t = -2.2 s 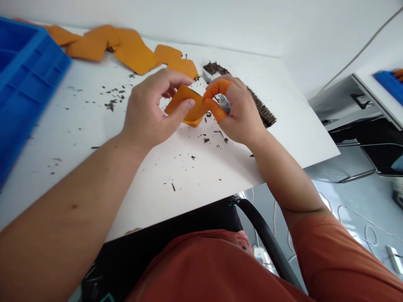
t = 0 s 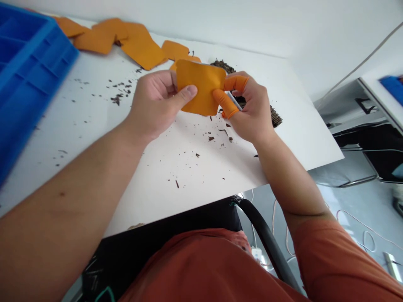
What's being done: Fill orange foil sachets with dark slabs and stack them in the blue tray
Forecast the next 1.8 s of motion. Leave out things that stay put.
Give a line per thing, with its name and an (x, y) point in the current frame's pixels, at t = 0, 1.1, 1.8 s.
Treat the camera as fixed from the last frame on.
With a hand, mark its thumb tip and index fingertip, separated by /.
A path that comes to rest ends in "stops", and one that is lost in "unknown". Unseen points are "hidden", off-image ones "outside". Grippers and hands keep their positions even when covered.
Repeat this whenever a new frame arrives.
orange foil sachet: (200, 87) (199, 100) (203, 100)
left hand: (207, 93)/(199, 85) (208, 93)/(196, 95) (204, 103)/(205, 99)
right hand: (211, 93)/(216, 92) (213, 102)/(211, 94) (214, 101)/(215, 97)

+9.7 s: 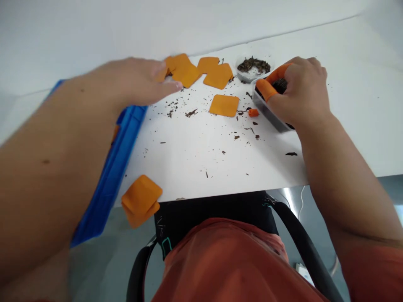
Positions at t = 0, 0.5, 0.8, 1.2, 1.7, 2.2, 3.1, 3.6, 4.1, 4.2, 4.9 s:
orange foil sachet: (142, 200) (142, 200) (147, 194) (118, 191) (162, 172) (162, 170) (188, 174) (178, 185) (159, 198) (161, 193) (160, 173)
left hand: (183, 85)/(165, 71) (166, 200)/(161, 166) (157, 214)/(144, 184) (129, 194)/(125, 182) (169, 172)/(172, 160) (172, 164)/(179, 147) (171, 163)/(201, 159) (195, 186)/(199, 163) (137, 201)/(190, 180) (135, 192)/(193, 182) (177, 177)/(182, 169)
right hand: (250, 83)/(263, 92) (251, 78)/(261, 88) (250, 89)/(252, 92) (244, 88)/(250, 90) (195, 160)/(189, 132) (176, 163)/(190, 160) (182, 152)/(201, 155) (175, 164)/(196, 163) (160, 178)/(171, 174) (166, 177)/(171, 173) (172, 171)/(178, 168)

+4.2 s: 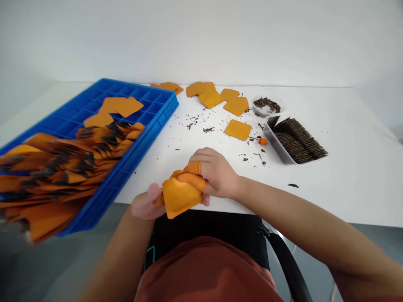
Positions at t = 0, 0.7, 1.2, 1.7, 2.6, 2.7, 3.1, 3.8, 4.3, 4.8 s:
orange foil sachet: (182, 194) (183, 178) (177, 171) (173, 155) (190, 141) (187, 145) (181, 145) (176, 150) (182, 149) (104, 107)
left hand: (158, 188)/(202, 192) (189, 184)/(192, 177) (185, 176)/(181, 161) (180, 158)/(176, 143) (194, 154)/(184, 142) (195, 150)/(177, 140) (184, 144)/(177, 141) (167, 142)/(166, 144) (175, 150)/(168, 152) (84, 103)/(87, 100)
right hand: (181, 181)/(183, 179) (188, 177)/(191, 175) (186, 172)/(187, 160) (186, 161)/(188, 154) (200, 137)/(202, 140) (195, 142)/(200, 142) (190, 148)/(192, 142) (187, 153)/(187, 147) (192, 146)/(190, 144) (191, 148)/(188, 142)

